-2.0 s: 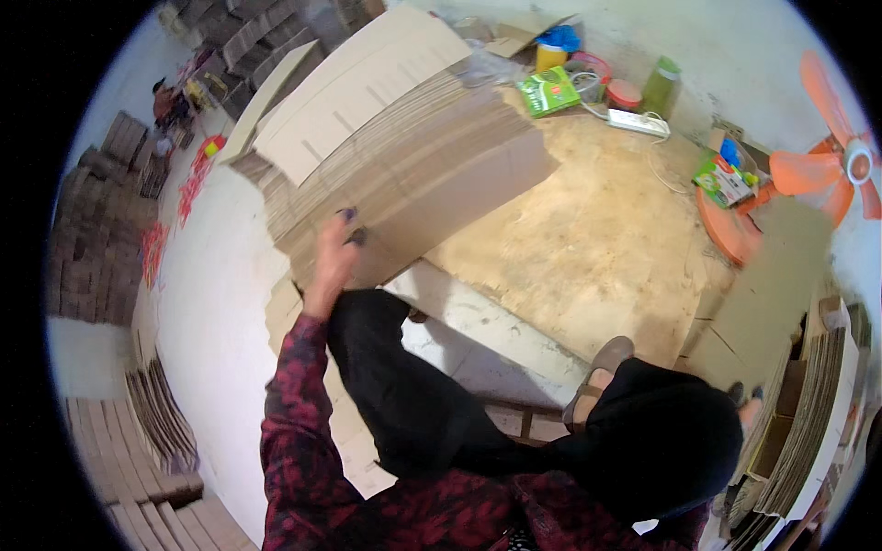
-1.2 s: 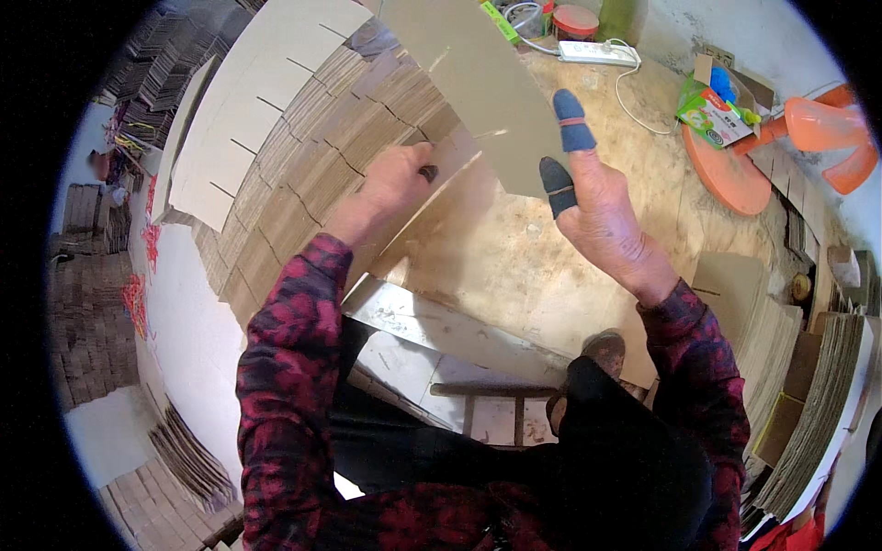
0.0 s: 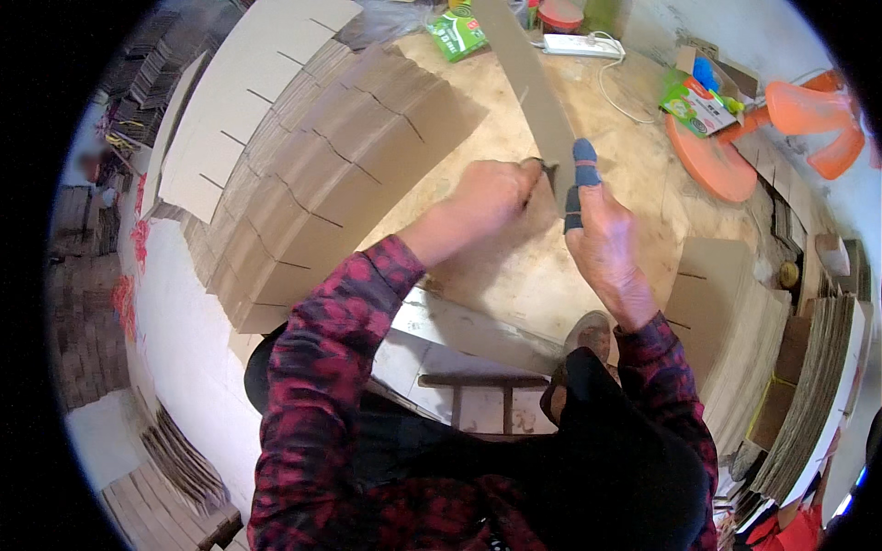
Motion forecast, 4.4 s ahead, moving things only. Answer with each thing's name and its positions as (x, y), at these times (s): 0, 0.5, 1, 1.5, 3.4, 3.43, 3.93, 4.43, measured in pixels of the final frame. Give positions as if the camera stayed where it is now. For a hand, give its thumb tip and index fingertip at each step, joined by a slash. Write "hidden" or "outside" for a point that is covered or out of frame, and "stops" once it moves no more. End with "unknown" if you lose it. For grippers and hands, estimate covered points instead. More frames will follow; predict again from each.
short slotted cardboard strip: (535, 103) (529, 146) (556, 118) (602, 136) (540, 168) (543, 170) (573, 154) (570, 171)
long slotted cardboard strip: (462, 241) (459, 280) (480, 270) (501, 287) (468, 310) (473, 311) (504, 300) (504, 307)
long slotted cardboard strip: (365, 186) (368, 169) (391, 177) (443, 172) (443, 246) (449, 246) (481, 256) (493, 265)
long slotted cardboard strip: hidden hidden hidden (375, 160) (383, 161) (384, 154) (434, 186) (479, 159)
left hand: (525, 192)/(530, 174) (392, 143)/(375, 114) (391, 151)/(386, 148) (432, 148)/(436, 141) (372, 139)/(365, 117) (371, 134)/(364, 114) (434, 173)/(450, 161) (473, 148)/(482, 138)
right hand: (580, 207)/(583, 148) (588, 173)/(597, 131) (598, 189)/(593, 129) (632, 226)/(632, 157) (577, 207)/(565, 159) (580, 208)/(568, 159) (608, 208)/(600, 146) (602, 216)/(588, 181)

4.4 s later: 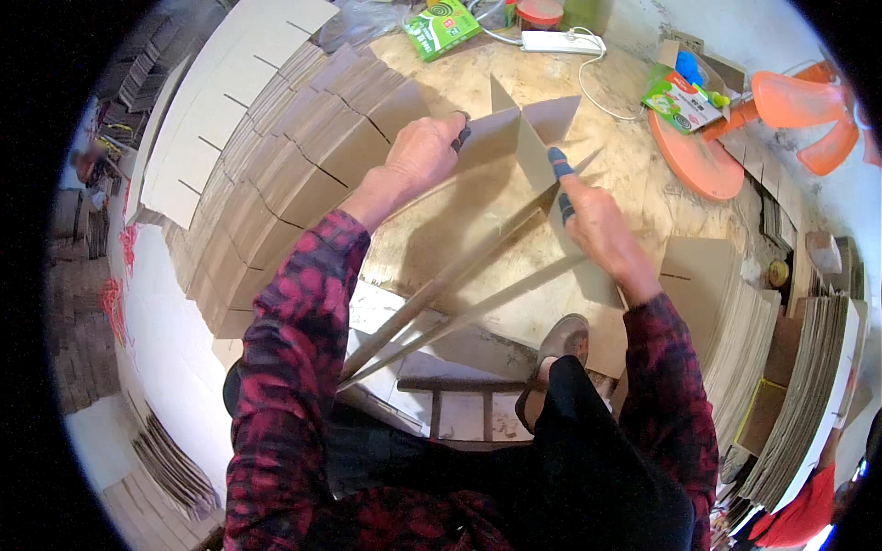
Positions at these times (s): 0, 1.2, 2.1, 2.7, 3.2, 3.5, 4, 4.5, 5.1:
short slotted cardboard strip: (540, 168) (634, 130) stops
long slotted cardboard strip: (475, 311) (548, 253) (474, 315) (581, 233) (573, 262) stops
long slotted cardboard strip: (462, 269) (437, 244) (437, 244) (437, 244) (480, 242) (414, 384) stops
long slotted cardboard strip: (448, 158) (389, 201) (389, 201) (389, 201) (389, 201) (389, 201) (478, 145) (428, 203) (405, 221)
short slotted cardboard strip: (696, 303) (692, 325) (480, 237) (462, 227) (459, 226) (463, 225) (450, 219) (440, 245) (446, 249)
left hand: (442, 148)/(451, 137) (445, 320)/(435, 309) (445, 314)/(441, 312) (455, 335)/(456, 323) (419, 292)/(423, 279) (390, 229)/(375, 192) (378, 231)/(379, 218) (364, 250)/(363, 239) (352, 252)/(353, 235)
right hand: (576, 215)/(561, 179) (690, 388)/(716, 368) (557, 265)/(556, 200) (530, 299)/(509, 243) (539, 308)/(523, 266) (543, 318)/(528, 289) (536, 321)/(518, 279) (527, 324)/(505, 297) (502, 323)/(487, 305)

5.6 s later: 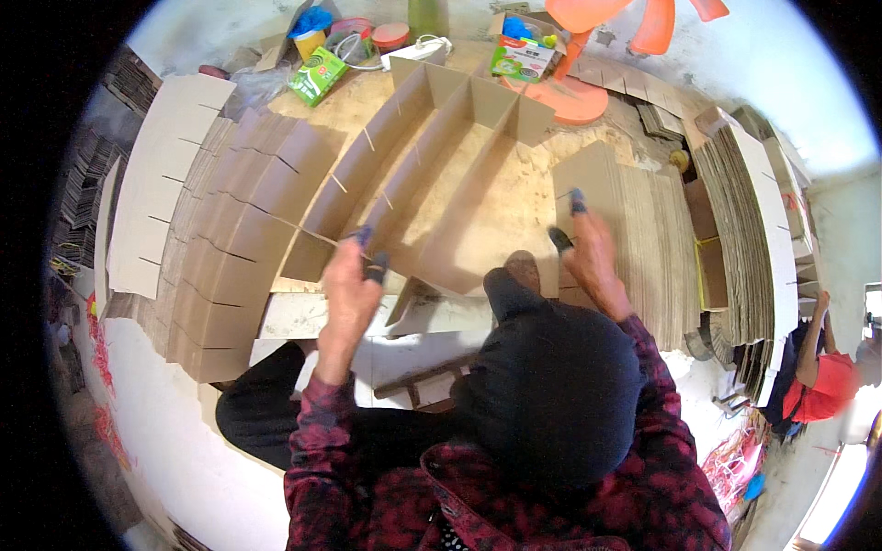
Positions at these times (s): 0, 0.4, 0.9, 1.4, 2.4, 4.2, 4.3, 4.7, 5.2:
long slotted cardboard strip: (455, 214) (447, 243) (417, 283) (417, 285) (457, 218) (437, 260) (437, 260) (441, 256) (437, 262)
short slotted cardboard strip: (586, 207) (611, 219) (391, 199) (343, 232) (331, 260) (314, 276) stops
short slotted cardboard strip: hidden hidden (534, 263) (534, 263) (534, 263) (382, 176) (381, 181) (378, 187) (363, 207)
left hand: (370, 258)/(358, 233) (390, 321)/(387, 312) (393, 310)/(389, 305) (398, 314)/(395, 301) (396, 313)/(388, 300) (416, 286)/(415, 274) (418, 285)/(416, 274) (422, 279)/(420, 268) (412, 285)/(408, 274)
right hand: (557, 238)/(565, 209) (644, 255)/(657, 234) (465, 192)/(449, 153) (410, 200)/(378, 181) (407, 259)/(385, 256) (467, 161)/(435, 135) (466, 164)/(430, 140) (456, 182)/(419, 166) (454, 241)/(435, 229)

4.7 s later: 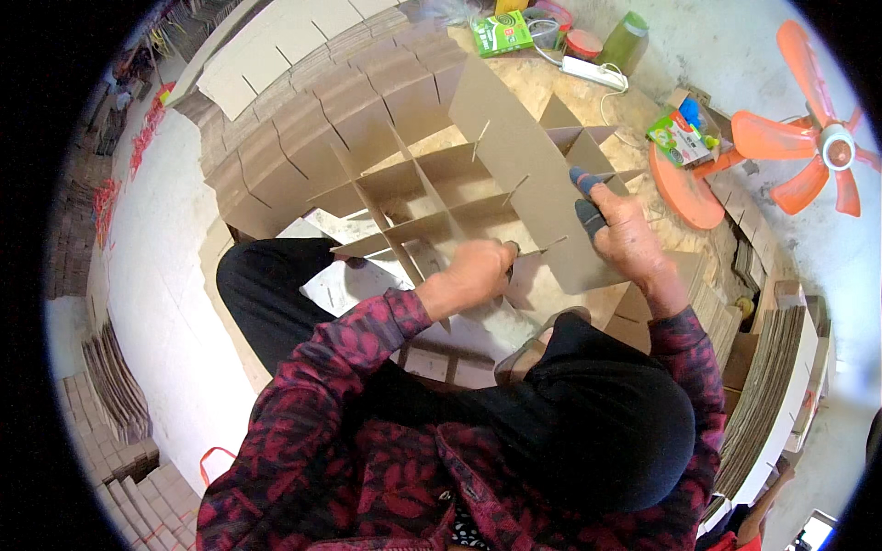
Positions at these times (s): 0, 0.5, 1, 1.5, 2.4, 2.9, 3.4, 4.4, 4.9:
short slotted cardboard strip: (586, 152) (586, 152) (586, 152) (586, 152) (586, 152) hidden hidden (624, 238) hidden
long slotted cardboard strip: (529, 264) (522, 267) (545, 259) (525, 269) (549, 270) (552, 265) (552, 265) (530, 261) hidden
long slotted cardboard strip: (448, 165) (448, 165) (448, 165) (448, 165) (448, 165) (448, 165) (448, 165) (456, 186) hidden
short slotted cardboard strip: (382, 225) (382, 225) (382, 225) (382, 225) (382, 225) (382, 225) (382, 225) (404, 264) hidden
short slotted cardboard strip: (430, 193) (430, 193) (430, 193) (430, 193) (430, 193) (430, 193) (430, 193) (419, 232) hidden
short slotted cardboard strip: (531, 172) (494, 177) (471, 195) (471, 195) (471, 195) (471, 195) (471, 195) (447, 229) hidden
short slotted cardboard strip: (634, 314) (634, 314) (660, 317) (723, 292) (669, 205) (588, 179) (573, 180) (594, 259) hidden
left hand: (500, 272)/(505, 262) (488, 271)/(491, 260) (466, 276)/(472, 269) (487, 261)/(501, 245) (524, 271)/(526, 263) (528, 272)/(530, 261) (533, 273)/(529, 263) (411, 301)/(441, 267) (428, 219)/(446, 213)
right hand: (595, 217)/(577, 181) (551, 260)/(543, 240) (654, 367)/(671, 360) (718, 354)/(727, 353) (703, 288)/(713, 265) (642, 208)/(630, 167) (629, 214)/(617, 179) (506, 227)/(504, 211) (626, 373)/(645, 356)

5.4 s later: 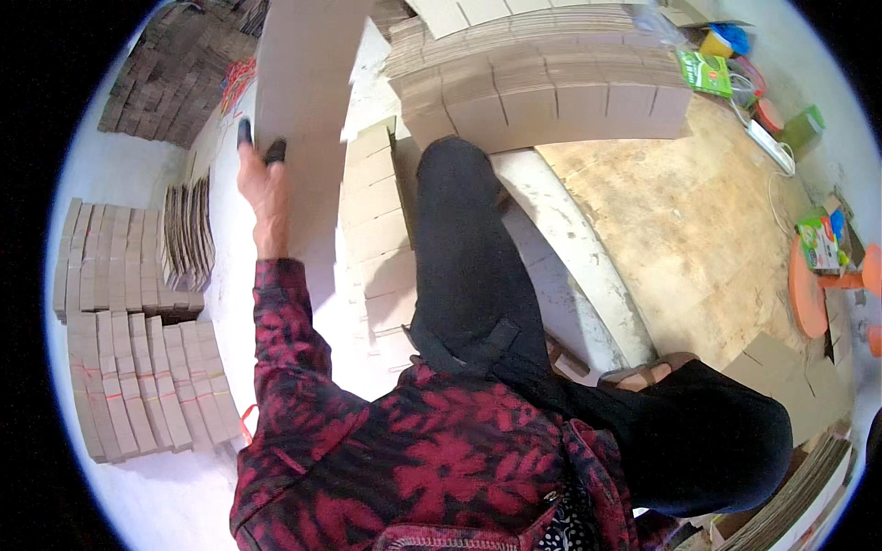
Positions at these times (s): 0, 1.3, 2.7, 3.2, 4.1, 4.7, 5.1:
short slotted cardboard strip: (765, 379) (743, 108) (745, 184) (739, 178) (766, 190) (733, 200) (724, 193)
long slotted cardboard strip: (544, 117) (605, 126) (621, 211) (606, 213) (652, 220) (627, 236) (611, 233)
long slotted cardboard strip: hidden hidden (596, 108) (630, 103) (677, 176) (662, 188) (640, 192)
long slotted cardboard strip: hidden hidden hidden hidden (600, 104) (600, 104) (631, 100)
left hand: (281, 146)/(256, 125) (627, 115)/(629, 107) (704, 220)/(712, 203) (620, 92)/(620, 77) (659, 174)/(667, 171) (704, 200)/(713, 191) (609, 67)/(613, 55)
right hand: (716, 437)/(739, 431) (733, 187)/(749, 145) (739, 254)/(751, 223) (734, 225)/(742, 205) (756, 244)/(771, 202) (729, 259)/(735, 228) (721, 249)/(732, 206)

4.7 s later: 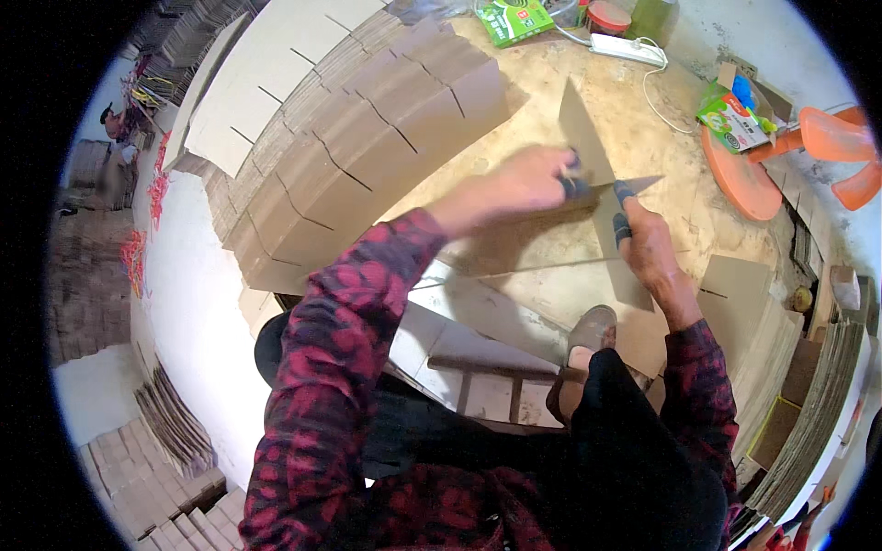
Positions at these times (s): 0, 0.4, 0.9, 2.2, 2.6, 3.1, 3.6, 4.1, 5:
short slotted cardboard strip: (595, 179) (578, 175) (603, 163) (686, 145) stops
long slotted cardboard strip: (503, 270) (485, 280) (511, 287) (610, 253) (610, 253) (597, 279) (554, 315) (540, 311) (650, 251)
long slotted cardboard strip: (503, 214) (482, 234) (499, 238) (576, 199) (573, 220) (488, 291) stops
long slotted cardboard strip: (379, 172) (418, 132) (471, 169) (505, 136) (505, 136) (505, 136) (505, 136) (505, 136) (548, 122)
short slotted cardboard strip: (730, 310) (730, 310) (730, 310) (730, 310) (730, 294) (754, 244) (573, 213) (539, 229) (502, 214)
left hand: (563, 189)/(571, 166) (379, 106)/(374, 91) (462, 176)/(484, 158) (473, 324)/(471, 300) (484, 310)/(483, 300) (505, 322)/(516, 304) (520, 316)/(525, 304) (508, 316)/(514, 308) (422, 208)/(423, 200)
right hand: (628, 233)/(619, 194) (614, 225)/(604, 169) (635, 222)/(630, 154) (727, 285)/(737, 251) (725, 371)/(740, 361) (756, 336)/(765, 324) (636, 256)/(644, 195) (599, 259)/(595, 197) (594, 305)/(576, 268)

